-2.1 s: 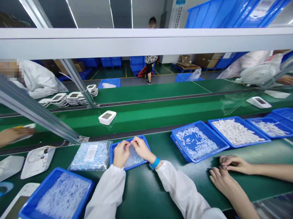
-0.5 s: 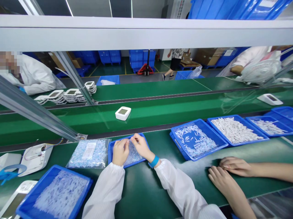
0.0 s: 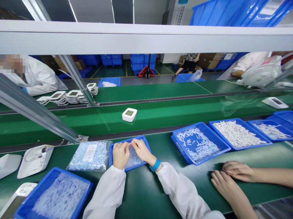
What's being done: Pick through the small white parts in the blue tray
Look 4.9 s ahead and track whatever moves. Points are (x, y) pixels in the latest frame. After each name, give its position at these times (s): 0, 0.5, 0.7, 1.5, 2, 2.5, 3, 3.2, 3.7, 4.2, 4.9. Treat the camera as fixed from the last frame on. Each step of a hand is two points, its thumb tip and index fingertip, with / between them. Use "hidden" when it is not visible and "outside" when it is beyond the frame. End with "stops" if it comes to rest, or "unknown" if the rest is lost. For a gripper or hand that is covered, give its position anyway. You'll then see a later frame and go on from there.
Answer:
small white plastic part: (130, 144) (131, 144) (132, 144) (132, 142) (131, 142) (131, 145) (131, 146) (132, 142) (154, 143) hidden hidden
left hand: (128, 145)/(130, 147) (128, 146)/(131, 148) (129, 147)/(132, 149) (130, 144)/(132, 142) (128, 144)/(130, 143) (127, 146)/(131, 146) (128, 148)/(133, 148) (130, 144)/(132, 142) (130, 145)/(130, 142) (122, 152)/(125, 148) (122, 154)/(125, 151)
right hand: (132, 142)/(134, 148) (133, 143)/(135, 149) (133, 144)/(136, 149) (133, 141)/(134, 147) (133, 141)/(130, 144) (133, 144)/(134, 149) (134, 147)/(135, 151) (134, 143)/(133, 148) (155, 145)/(155, 146) (168, 151)/(168, 147) (138, 146)/(138, 149)

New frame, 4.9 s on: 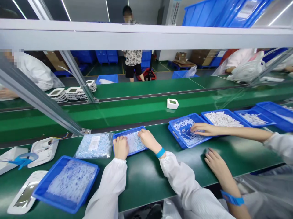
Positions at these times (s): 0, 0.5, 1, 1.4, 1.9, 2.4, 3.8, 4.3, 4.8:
left hand: (125, 142)/(128, 140) (128, 141)/(130, 139) (131, 134)/(132, 134) (131, 134)/(132, 134) (131, 134)/(132, 135) (131, 135)/(132, 137) (130, 136)/(133, 138) (130, 137)/(133, 139) (131, 134)/(134, 134)
right hand: (139, 135)/(139, 137) (134, 133)/(132, 135) (133, 133)/(131, 134) (134, 133)/(132, 134) (134, 132)/(135, 135) (135, 133)/(136, 136) (135, 134)/(135, 138) (134, 134)/(135, 138) (135, 131)/(135, 135)

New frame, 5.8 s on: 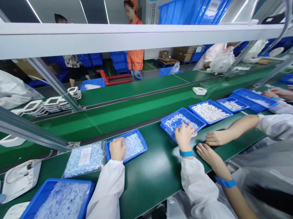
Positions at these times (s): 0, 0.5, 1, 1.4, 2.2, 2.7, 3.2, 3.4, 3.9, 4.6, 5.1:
left hand: (122, 141)/(124, 139) (119, 148)/(120, 147) (117, 147)/(120, 146) (122, 138)/(124, 137) (124, 140)/(126, 139) (123, 140)/(126, 139) (123, 140)/(125, 140) (123, 140)/(125, 140) (122, 142)/(127, 142) (124, 139)/(125, 138) (123, 140)/(126, 141)
right hand: (178, 127)/(179, 124) (133, 142)/(131, 141) (130, 141)/(126, 141) (126, 136)/(125, 135) (125, 138)/(124, 138) (126, 137)/(124, 138) (126, 137)/(127, 140) (126, 138)/(127, 141) (130, 142)/(127, 143) (127, 138)/(127, 140) (126, 138)/(128, 143)

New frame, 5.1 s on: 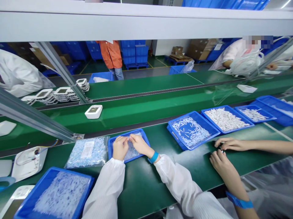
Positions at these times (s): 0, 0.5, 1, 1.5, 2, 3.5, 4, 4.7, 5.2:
left hand: (127, 138)/(130, 139) (127, 140)/(131, 142) (127, 138)/(130, 134) (126, 137)/(127, 141) (125, 138)/(128, 141) (126, 137)/(128, 140) (127, 138)/(130, 140) (126, 139)/(130, 135) (127, 145)/(128, 143)
right hand: (130, 137)/(131, 143) (132, 140)/(131, 144) (130, 136)/(131, 142) (129, 137)/(127, 139) (130, 139)/(130, 144) (129, 138)/(131, 143) (130, 138)/(132, 143) (186, 134)/(185, 131) (135, 141)/(133, 144)

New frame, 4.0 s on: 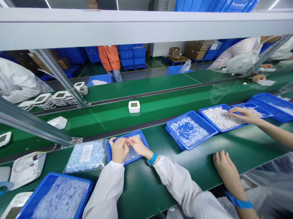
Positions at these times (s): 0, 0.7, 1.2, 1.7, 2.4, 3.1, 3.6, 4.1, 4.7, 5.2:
left hand: (125, 141)/(128, 143) (124, 141)/(128, 137) (126, 147)/(126, 145) (123, 146)/(125, 146) (121, 144)/(123, 142) (120, 143)/(123, 141) (123, 143)/(124, 142) stops
right hand: (128, 140)/(130, 145) (184, 134)/(183, 131) (133, 143)/(131, 146) (133, 141)/(129, 145) (129, 143)/(123, 145) (133, 142)/(129, 144) (129, 140)/(127, 141) (128, 140)/(125, 141) (127, 139)/(130, 142) (127, 139)/(128, 141)

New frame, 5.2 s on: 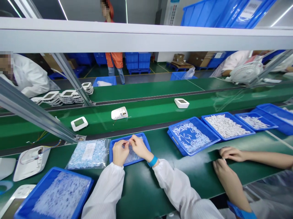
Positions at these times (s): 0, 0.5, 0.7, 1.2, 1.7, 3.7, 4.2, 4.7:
white device housing with wires: (119, 113) (119, 113) (119, 113) (139, 110) (140, 111) hidden hidden outside
small white plastic part: (129, 142) (135, 137) (133, 138) (131, 142) (129, 143) (127, 148) (129, 144) (130, 142)
left hand: (127, 143)/(128, 144) (138, 138)/(133, 138) (139, 125)/(136, 123) (130, 120)/(131, 106) (132, 121)/(133, 109) unknown
right hand: (130, 140)/(131, 143) (135, 135)/(136, 137) (133, 137)/(133, 138) (131, 141)/(130, 142) (130, 143)/(129, 144) (126, 149)/(128, 150) (127, 145)/(129, 146) (128, 142)/(131, 144)

